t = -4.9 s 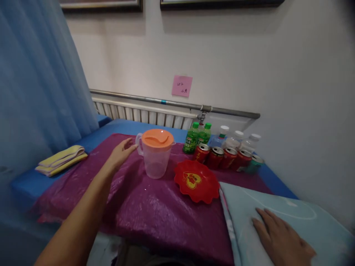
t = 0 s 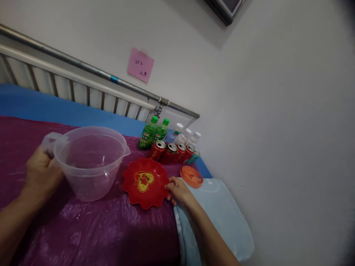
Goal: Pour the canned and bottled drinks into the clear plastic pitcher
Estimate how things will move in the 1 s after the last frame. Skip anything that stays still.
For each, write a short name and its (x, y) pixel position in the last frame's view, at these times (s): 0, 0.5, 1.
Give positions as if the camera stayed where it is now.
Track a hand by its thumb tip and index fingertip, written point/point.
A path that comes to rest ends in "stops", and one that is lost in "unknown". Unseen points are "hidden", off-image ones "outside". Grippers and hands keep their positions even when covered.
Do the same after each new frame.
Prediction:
red scalloped plastic dish: (146, 183) (166, 166) (150, 119)
right hand: (164, 185)/(165, 184) (188, 170)/(186, 167) (179, 123)/(178, 120)

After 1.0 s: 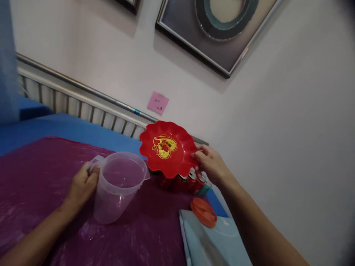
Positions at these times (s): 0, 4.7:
red scalloped plastic dish: (168, 149) (154, 209)
left hand: (99, 168)/(98, 170) (107, 199)/(61, 143)
right hand: (192, 155)/(191, 152) (198, 201)/(222, 176)

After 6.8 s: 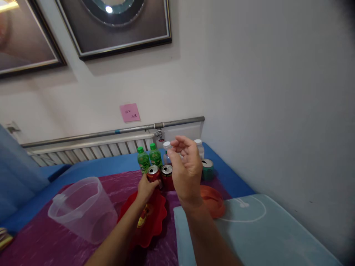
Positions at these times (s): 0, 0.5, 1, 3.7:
red drink can: hidden (135, 172) (128, 180) (56, 190)
right hand: (172, 149)/(175, 137) (139, 178)/(139, 153) (121, 182)/(132, 159) (147, 162)/(146, 147)

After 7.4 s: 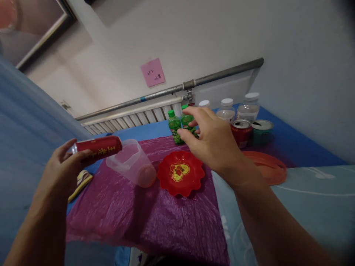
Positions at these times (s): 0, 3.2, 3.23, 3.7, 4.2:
red drink can with dark rim: hidden (201, 133) (201, 133) (108, 149) hidden
right hand: (185, 127)/(179, 112) (240, 93)/(245, 81) (239, 93)/(244, 81) (210, 105)/(213, 94) (202, 111)/(202, 99)

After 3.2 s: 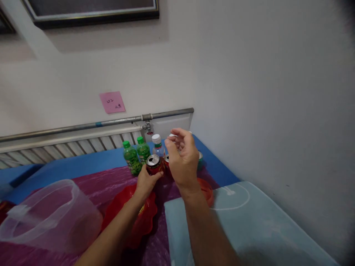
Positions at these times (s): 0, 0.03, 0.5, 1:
red drink can with dark rim: (152, 165) (152, 165) outside hidden
right hand: (169, 139)/(172, 130) (168, 139)/(171, 130) (149, 146)/(152, 136) (143, 151)/(143, 140)

